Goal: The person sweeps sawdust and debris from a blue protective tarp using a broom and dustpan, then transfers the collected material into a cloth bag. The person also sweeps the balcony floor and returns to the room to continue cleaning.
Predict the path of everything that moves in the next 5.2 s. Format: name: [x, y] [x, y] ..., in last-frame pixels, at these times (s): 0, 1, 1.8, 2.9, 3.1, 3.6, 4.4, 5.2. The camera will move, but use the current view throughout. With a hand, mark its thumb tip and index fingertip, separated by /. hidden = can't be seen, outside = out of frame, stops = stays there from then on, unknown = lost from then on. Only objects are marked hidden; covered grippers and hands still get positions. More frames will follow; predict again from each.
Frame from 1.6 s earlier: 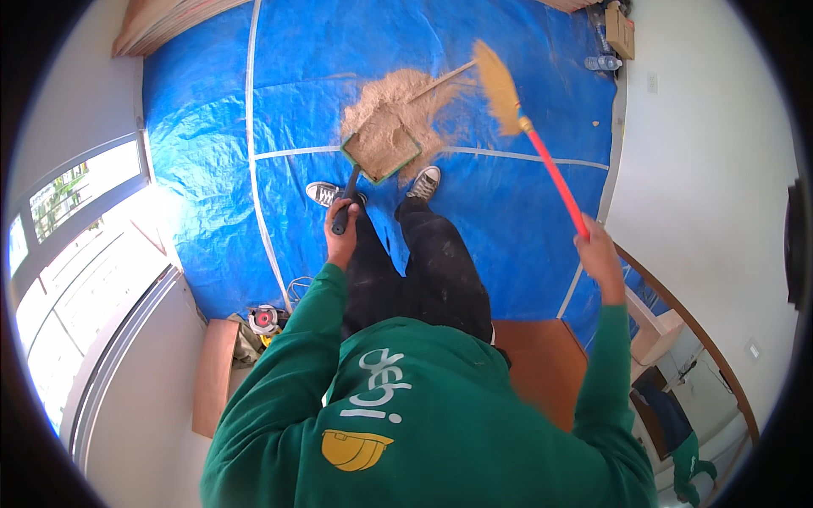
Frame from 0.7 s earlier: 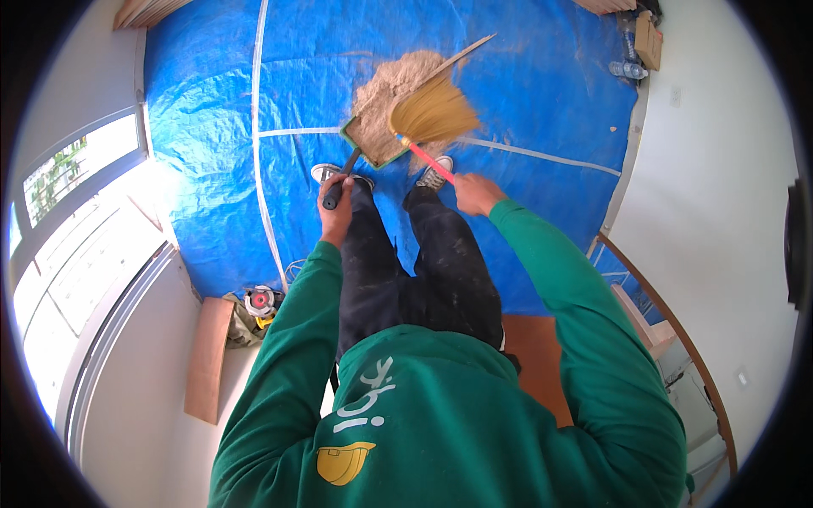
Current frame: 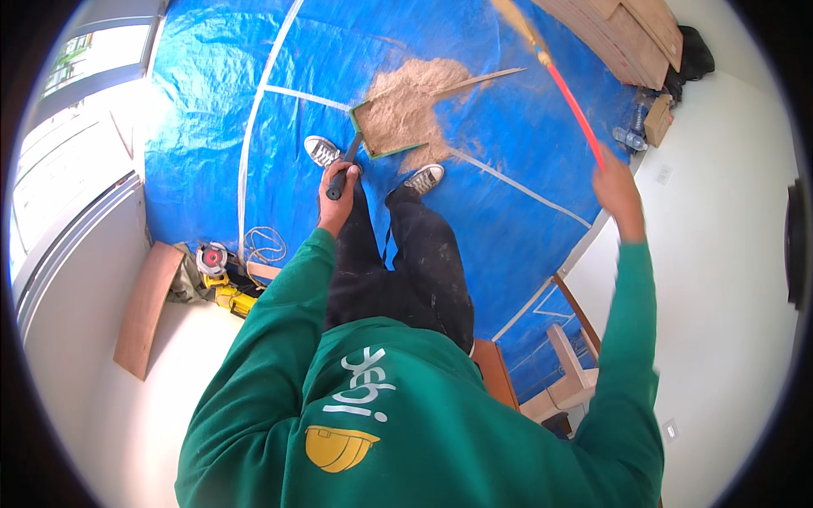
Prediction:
straw broom with red handle: [545, 58] [403, 149] [451, 170] [431, 248] [420, 241] [443, 253] [428, 313] [340, 311]
green dustpan with long black handle: [385, 127] [373, 131] [383, 132] [385, 128] [393, 122] [428, 113] [402, 116] [396, 117]
left hand: [356, 169]/[350, 166] [356, 166]/[349, 160] [350, 189]/[343, 162] [329, 187]/[322, 182] [290, 189]/[283, 176] [293, 194]/[284, 181] [337, 162]/[331, 161] [357, 131]/[350, 118]
right hand: [603, 168]/[600, 142] [465, 229]/[460, 215] [436, 227]/[438, 224] [382, 363]/[394, 344] [374, 367]/[384, 347] [392, 367]/[402, 353] [348, 389]/[352, 378] [282, 336]/[276, 332]

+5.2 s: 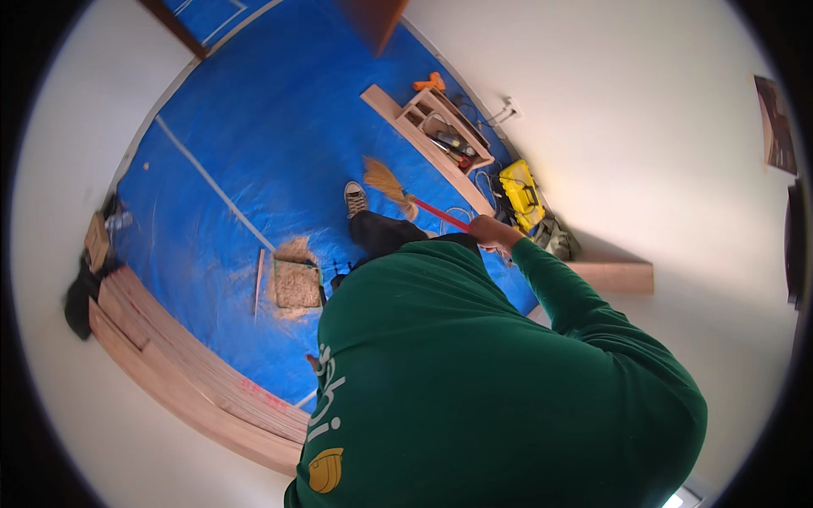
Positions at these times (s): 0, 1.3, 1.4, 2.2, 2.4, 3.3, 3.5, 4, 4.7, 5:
straw broom with red handle: [410, 201] [433, 190] [438, 188] [487, 171] [486, 159] [487, 151] stops
pale green woven sack: [554, 237] [554, 237] [554, 237] [554, 237] [554, 237] [554, 237] [554, 237] [563, 240] [589, 242] [570, 265]
left hand: [314, 339]/[317, 342] [294, 189]/[292, 171] [360, 199]/[360, 169] [538, 150]/[537, 146] [550, 134]/[548, 128] [510, 283]/[495, 268] [513, 292]/[497, 280] [539, 270]/[527, 250] [582, 236]/[577, 226] [578, 259]/[575, 255]
right hand: [471, 239]/[474, 243] [474, 220]/[477, 219] [465, 207]/[469, 206] [484, 352]/[480, 356] [469, 369]/[462, 372] [557, 262]/[564, 255] [551, 240]/[560, 233] [560, 247]/[562, 242] [606, 261]/[607, 258] [582, 276]/[570, 273]

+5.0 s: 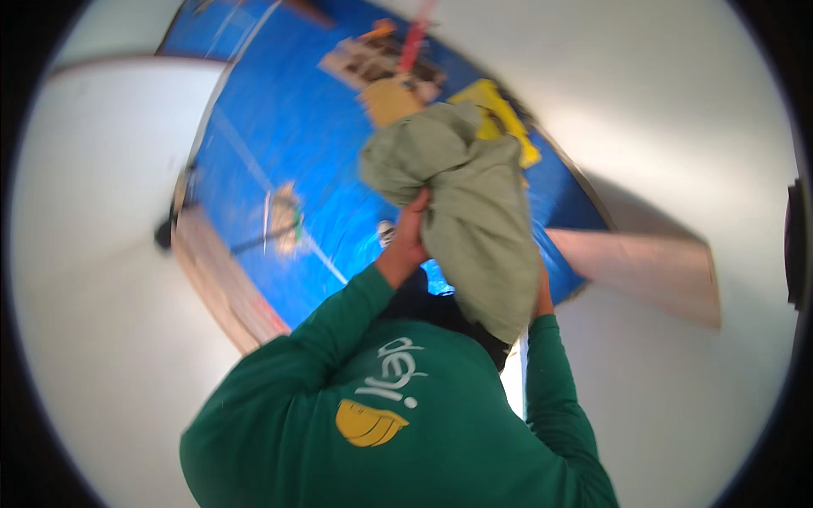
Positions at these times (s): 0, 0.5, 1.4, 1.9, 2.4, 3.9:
green dustpan with long black handle: [285, 222] [285, 222] [285, 222] [285, 222] [285, 222] [234, 237]
pale green woven sack: [467, 210] [370, 225] [309, 301] [289, 324] [273, 327] [254, 302]
left hand: [429, 188]/[454, 186] [317, 245]/[337, 236] [317, 307]/[310, 296] [272, 344]/[266, 327] [255, 338]/[266, 332] [233, 310]/[242, 307]
right hand: [535, 247]/[523, 238] [408, 221]/[409, 213] [282, 306]/[282, 302] [261, 279]/[275, 288] [256, 290]/[266, 280] [175, 247]/[177, 245]

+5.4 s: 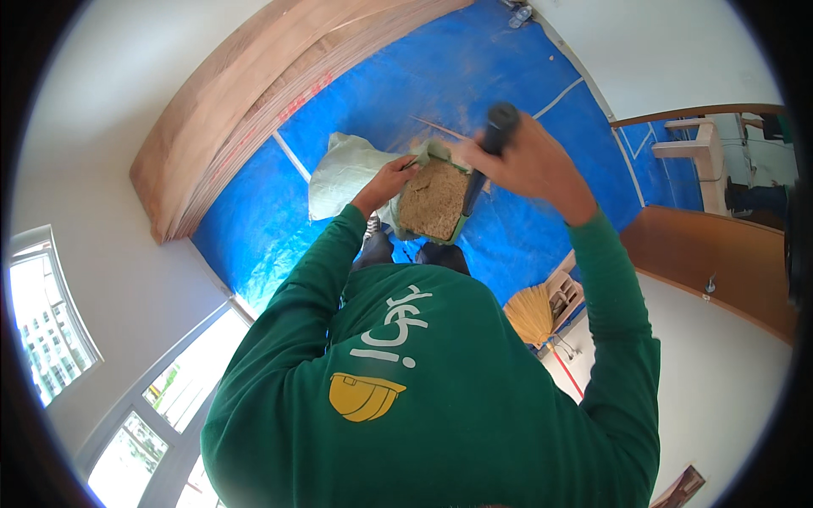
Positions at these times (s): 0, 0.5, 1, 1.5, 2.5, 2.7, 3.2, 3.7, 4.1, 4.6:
green dustpan with long black handle: [434, 201] [437, 210] [431, 203] [515, 173] [521, 185] stops
pale green woven sack: [356, 178] [388, 189] [389, 173] [322, 158] [364, 158] [371, 161] [373, 148] [354, 131] [367, 129] [450, 72]
thin wooden strip: [438, 127] [438, 127] [438, 127] [438, 127] [438, 127] [438, 127] [488, 139] [347, 146] [387, 142] [521, 122]
left hand: [417, 168]/[421, 161] [387, 160]/[398, 151] [339, 142]/[351, 139] [236, 150]/[242, 145] [378, 181]/[366, 186] [372, 182]/[360, 186] [375, 168]/[371, 173] [346, 137]/[346, 138] [313, 166]/[322, 171] [407, 55]/[416, 50]
right hand: [468, 151]/[485, 143] [263, 55]/[292, 63] outside [712, 176]/[706, 179] [476, 169]/[482, 166] [455, 145]/[459, 138] [478, 144]/[479, 146] [386, 177]/[384, 176] [409, 126]/[412, 144] [528, 112]/[524, 116]

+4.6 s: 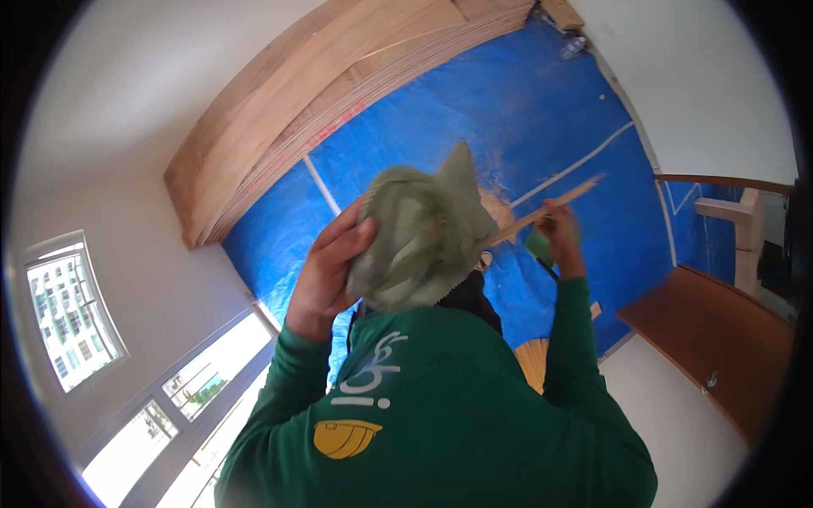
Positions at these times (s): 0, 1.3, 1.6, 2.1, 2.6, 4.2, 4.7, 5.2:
straw broom with red handle: [533, 366] [533, 366] [533, 366] [533, 366] [533, 366] [533, 366] [537, 392] [548, 406]
pale green woven sack: [419, 235] [433, 202] [390, 198] [340, 199] [349, 187] [377, 180] stops
thin wooden strip: [540, 213] [454, 222] [372, 216] hidden hidden hidden hidden hidden
left hand: [364, 224]/[390, 190] [407, 174]/[433, 132] [328, 181]/[334, 152] [289, 211]/[293, 195] [338, 188]/[337, 180] [417, 325]/[412, 316] [475, 375]/[471, 359] [537, 445]/[554, 433]
right hand: [550, 204]/[546, 204] [462, 234]/[465, 209] [492, 253]/[506, 229] [516, 357]/[534, 352] [502, 367]/[515, 362] [530, 445]/[541, 447] [552, 457]/[554, 456] [558, 456]/[559, 458]

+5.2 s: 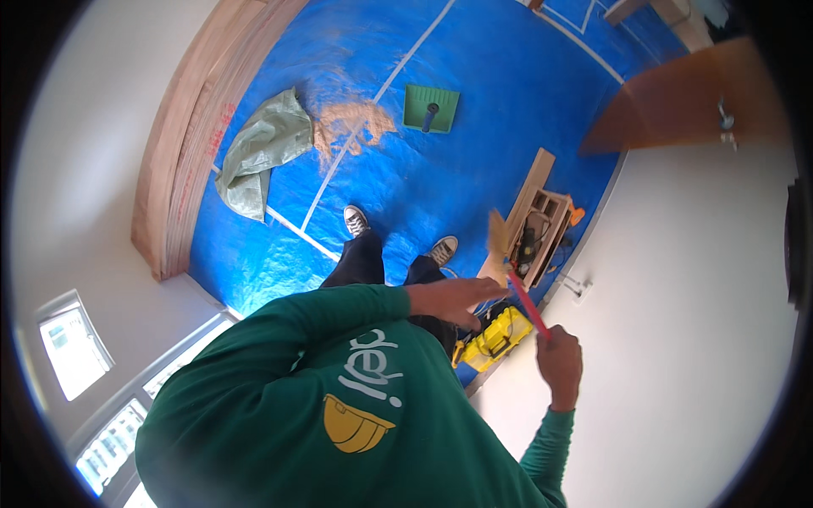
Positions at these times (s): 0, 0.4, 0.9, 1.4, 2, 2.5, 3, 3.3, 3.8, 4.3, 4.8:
straw broom with red handle: [511, 273] [395, 219] [250, 184] [188, 189] [169, 151] [227, 80] [267, 68] [248, 77] [315, 83] [267, 49] [325, 70]
left hand: [479, 320]/[501, 292] [403, 269]/[408, 255] [212, 201]/[214, 188] [160, 188]/[161, 189] [142, 122]/[144, 125] [181, 110]/[186, 101] [207, 101]/[218, 78] [183, 93]/[191, 77] [177, 96]/[184, 88] [180, 101]/[185, 103] [167, 98]/[171, 100]
right hand: [543, 336]/[551, 340] [427, 236]/[433, 253] [451, 100]/[467, 123] [441, 113]/[448, 129] [434, 126]/[456, 150] [187, 87]/[190, 107] [211, 109]/[216, 108] [227, 85]/[226, 88] [261, 87]/[257, 88] [204, 67]/[208, 67] [278, 70]/[284, 74]

